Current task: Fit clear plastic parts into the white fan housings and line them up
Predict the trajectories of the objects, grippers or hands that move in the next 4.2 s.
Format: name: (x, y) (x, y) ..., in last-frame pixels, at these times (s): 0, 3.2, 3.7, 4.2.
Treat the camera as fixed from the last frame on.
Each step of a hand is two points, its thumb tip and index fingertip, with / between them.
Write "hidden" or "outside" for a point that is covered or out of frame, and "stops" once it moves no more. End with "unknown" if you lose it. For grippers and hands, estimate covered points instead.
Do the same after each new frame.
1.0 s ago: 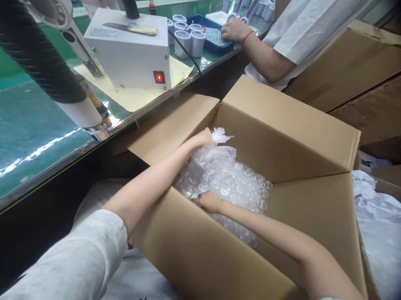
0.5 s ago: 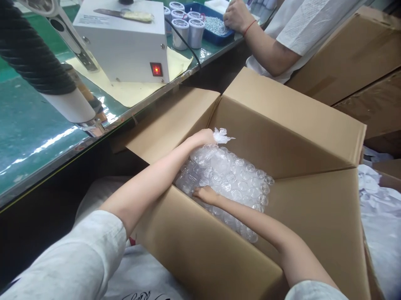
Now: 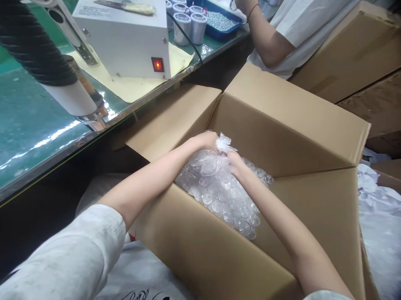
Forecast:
bunch of crumpled clear plastic wrap: (217, 158) hidden (220, 129) (217, 147)
right hand: (217, 144)/(214, 151) (200, 191)/(201, 193) (236, 146)/(228, 147) (238, 142)/(238, 148)

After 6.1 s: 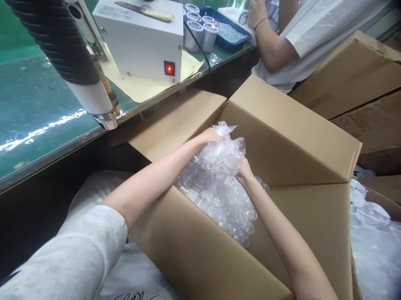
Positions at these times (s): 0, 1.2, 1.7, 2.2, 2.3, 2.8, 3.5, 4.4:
bunch of crumpled clear plastic wrap: (224, 151) (225, 150) (220, 161) (227, 159) (225, 162) (218, 153) (216, 161) (222, 150)
left hand: (223, 142)/(225, 142) (222, 140)/(226, 137) (215, 157)/(216, 152) (229, 152)/(235, 143) (227, 150)/(227, 150) (218, 145)/(216, 139) (216, 161)/(216, 152) (221, 137)/(218, 137)
right hand: (227, 155)/(227, 155) (209, 188)/(210, 188) (227, 153)/(229, 161) (230, 152)/(235, 155) (228, 153)/(233, 155) (213, 171)/(215, 173) (220, 159)/(220, 163) (224, 152)/(222, 157)

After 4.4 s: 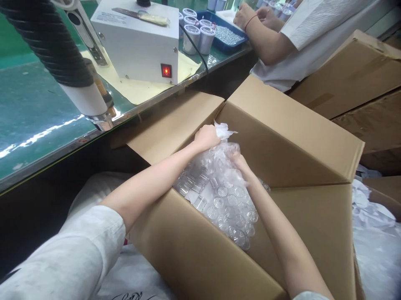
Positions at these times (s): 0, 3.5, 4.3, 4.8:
bunch of crumpled clear plastic wrap: (221, 151) (215, 161) stops
left hand: (219, 138)/(216, 138) (213, 157)/(213, 148) (214, 156)/(213, 147) (216, 159)/(214, 150)
right hand: (223, 153)/(221, 157) (228, 146)/(226, 147) (214, 151)/(216, 150) (213, 195)/(217, 196)

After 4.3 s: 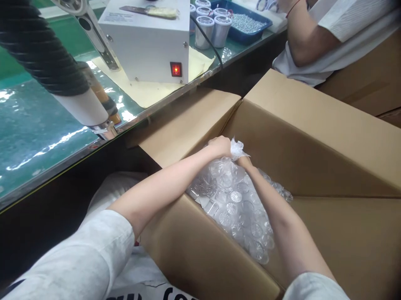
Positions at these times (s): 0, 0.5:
right hand: (228, 153)/(230, 151) (226, 202)/(231, 204)

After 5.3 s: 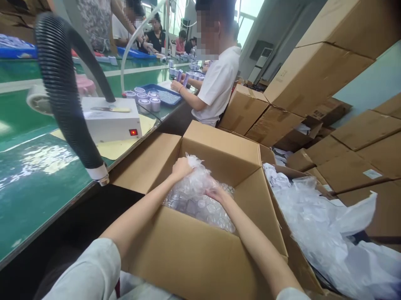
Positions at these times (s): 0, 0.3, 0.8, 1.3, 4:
bunch of crumpled clear plastic wrap: (198, 175) (185, 176) (188, 180) (193, 180) (191, 179)
left hand: (196, 165)/(191, 165) (189, 167)/(184, 168) (188, 174)/(184, 171) (191, 174)/(187, 172) (188, 174)/(188, 173)
right hand: (199, 180)/(198, 182) (196, 220)/(195, 216) (193, 216)/(194, 215) (194, 184)/(194, 184) (200, 175)/(199, 176)

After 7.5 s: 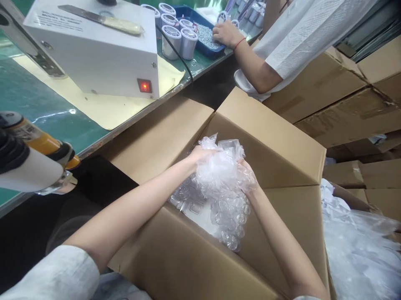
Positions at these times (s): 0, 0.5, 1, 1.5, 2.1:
bunch of crumpled clear plastic wrap: (219, 165) (216, 172) (213, 176) (214, 176) (210, 176)
left hand: (219, 152)/(217, 154) (212, 167)/(211, 165) (217, 169)/(211, 164) (212, 171)/(210, 167) (211, 166)/(205, 160)
right hand: (234, 159)/(228, 163) (226, 174)/(227, 174) (220, 171)/(215, 171) (211, 203)/(212, 203) (219, 179)/(218, 176)

